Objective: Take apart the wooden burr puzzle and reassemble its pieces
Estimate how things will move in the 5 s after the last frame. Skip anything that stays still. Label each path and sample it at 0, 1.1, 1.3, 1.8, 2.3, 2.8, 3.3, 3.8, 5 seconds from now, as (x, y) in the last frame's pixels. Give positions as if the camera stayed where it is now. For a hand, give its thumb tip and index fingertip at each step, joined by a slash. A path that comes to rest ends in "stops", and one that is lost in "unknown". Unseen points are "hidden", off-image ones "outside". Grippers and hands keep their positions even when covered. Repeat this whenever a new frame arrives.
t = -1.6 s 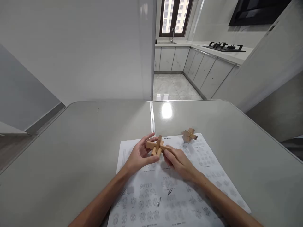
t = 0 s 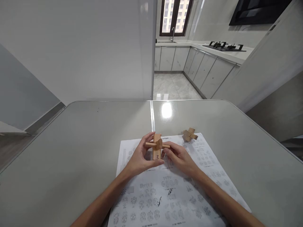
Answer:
flat notched wooden puzzle piece: (157, 150) (157, 150) (154, 151) (153, 150) (156, 147) (148, 141) hidden hidden hidden
flat notched wooden puzzle piece: (159, 144) (159, 148) (160, 148) (161, 147) (157, 141) (163, 135) (160, 139) (158, 145) (161, 150)
flat slotted wooden puzzle piece: (156, 145) (159, 153) (159, 153) (160, 152) (161, 140) (166, 137) (163, 141) (159, 145) (169, 155)
left hand: (164, 162)/(155, 133) (168, 170)/(157, 140) (168, 171)/(158, 140) (168, 174)/(158, 138) (164, 156)/(160, 152) (150, 138)/(150, 143) (144, 138)/(144, 136) (150, 140)/(153, 141) (152, 144)/(155, 144)
right hand: (164, 148)/(157, 148) (168, 144)/(170, 157) (166, 146)/(170, 158) (167, 146)/(168, 158) (168, 142)/(167, 153) (173, 137)/(170, 148) (170, 140)/(171, 151) (167, 144)/(167, 154) (170, 152)/(169, 150)

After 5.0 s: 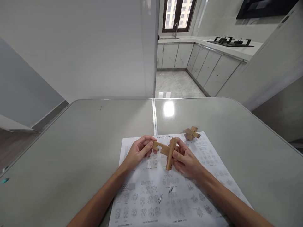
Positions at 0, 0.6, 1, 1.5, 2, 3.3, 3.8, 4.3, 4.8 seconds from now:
flat notched wooden puzzle piece: (162, 148) (162, 152) (161, 154) (137, 131) (133, 148) (122, 145) (124, 150) stops
flat slotted wooden puzzle piece: (171, 154) (170, 156) (171, 162) (175, 157) (165, 157) (140, 144) (134, 138) stops
small chunky wooden burr puzzle: (192, 134) (192, 134) (192, 134) (192, 134) (192, 134) (192, 134) (186, 132) (160, 145) (158, 144)
left hand: (153, 142)/(156, 143) (155, 145)/(158, 146) (156, 145)/(158, 147) (132, 127)/(133, 130) (131, 149)/(129, 149) (145, 145)/(144, 135) (155, 148)/(158, 144) (160, 150)/(161, 139) (163, 154)/(158, 137)
right hand: (171, 150)/(170, 148) (173, 150)/(169, 149) (174, 153)/(168, 153) (173, 148)/(168, 144) (162, 150)/(161, 143) (174, 137)/(179, 129) (176, 136)/(181, 129) (166, 153)/(169, 160) (164, 148)/(160, 147)

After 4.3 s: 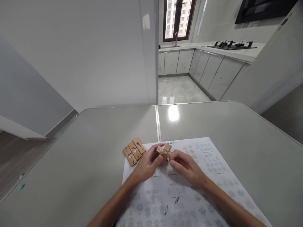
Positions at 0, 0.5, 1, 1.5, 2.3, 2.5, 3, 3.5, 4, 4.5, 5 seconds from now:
left hand: (164, 156)/(165, 145) (167, 161)/(162, 143) (169, 162)/(161, 143) (170, 163)/(163, 144) (171, 166)/(163, 146) (173, 169)/(166, 147) (165, 156)/(163, 146) (155, 146)/(156, 146) (154, 144)/(155, 143) (155, 147)/(158, 146) (157, 147)/(155, 145)
right hand: (171, 160)/(174, 167) (168, 155)/(165, 153) (170, 155)/(167, 146) (170, 153)/(166, 151) (173, 148)/(167, 145) (172, 151)/(164, 148) (170, 152)/(167, 151) (172, 149)/(171, 152) (166, 164)/(166, 145) (165, 167)/(164, 150) (167, 159)/(167, 146)

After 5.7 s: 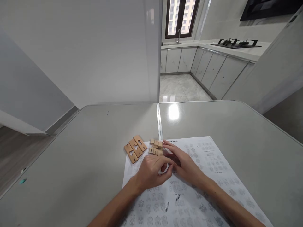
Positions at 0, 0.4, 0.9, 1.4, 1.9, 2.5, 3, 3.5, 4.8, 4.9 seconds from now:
flat notched wooden puzzle piece: (135, 148) (135, 148) (135, 148) (135, 148) (135, 148) (135, 148) (135, 148) (132, 146) (128, 161) (128, 164)
flat notched wooden puzzle piece: (131, 153) (131, 153) (131, 153) (131, 153) (131, 153) (131, 153) (131, 153) (127, 151) (125, 165) (124, 166)
flat slotted wooden puzzle piece: (140, 143) (140, 143) (140, 143) (140, 143) (140, 143) (140, 143) (140, 143) (140, 143) (132, 159) (132, 161)
left hand: (169, 166)/(172, 167) (169, 167)/(173, 169) (170, 167)/(173, 169) (170, 167)/(172, 171) (170, 167)/(171, 170) (170, 168)/(170, 171) (170, 169)/(170, 170) (155, 157)/(152, 157) (133, 167)/(132, 156) (133, 169)/(132, 157)
right hand: (170, 159)/(162, 147) (172, 165)/(161, 154) (174, 165)/(168, 167) (174, 165)/(168, 167) (174, 166)/(168, 168) (174, 166)/(169, 169) (174, 167)/(170, 170) (170, 162)/(167, 167) (189, 200)/(183, 199) (193, 200)/(187, 198)

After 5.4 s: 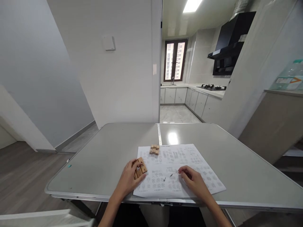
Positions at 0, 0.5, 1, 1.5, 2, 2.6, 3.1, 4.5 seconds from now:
flat notched wooden puzzle piece: (135, 175) (135, 174) (134, 173) (132, 172) (124, 174) (122, 169) (164, 165) (165, 166)
flat slotted wooden puzzle piece: (143, 165) (142, 170) (142, 168) (142, 169) (142, 167) (146, 164) (170, 161) (171, 163)
left hand: (143, 174)/(142, 165) (144, 178)/(142, 164) (144, 177)/(140, 160) (139, 179)/(133, 162) (127, 179)/(126, 167) (119, 172)/(120, 176) (161, 169)/(163, 175) (161, 169)/(162, 172)
right hand: (182, 172)/(179, 174) (182, 173)/(180, 173) (182, 172)/(180, 174) (168, 173)/(165, 173) (144, 171)/(146, 166) (147, 168)/(148, 171) (172, 171)/(169, 167) (175, 172)/(170, 158)

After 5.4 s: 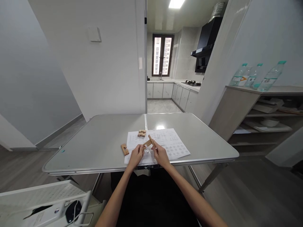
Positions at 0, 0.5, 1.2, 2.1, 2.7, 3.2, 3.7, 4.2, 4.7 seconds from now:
flat notched wooden puzzle piece: (125, 149) (125, 149) (125, 149) (125, 149) (125, 149) (125, 149) (128, 144) (126, 147) (131, 142)
left hand: (144, 145)/(145, 149) (144, 146)/(145, 149) (146, 146)/(146, 150) (147, 146)/(147, 149) (147, 146)/(149, 150) (147, 146)/(149, 149) (132, 146)/(129, 143) (129, 148)/(124, 151) (129, 144)/(129, 146)

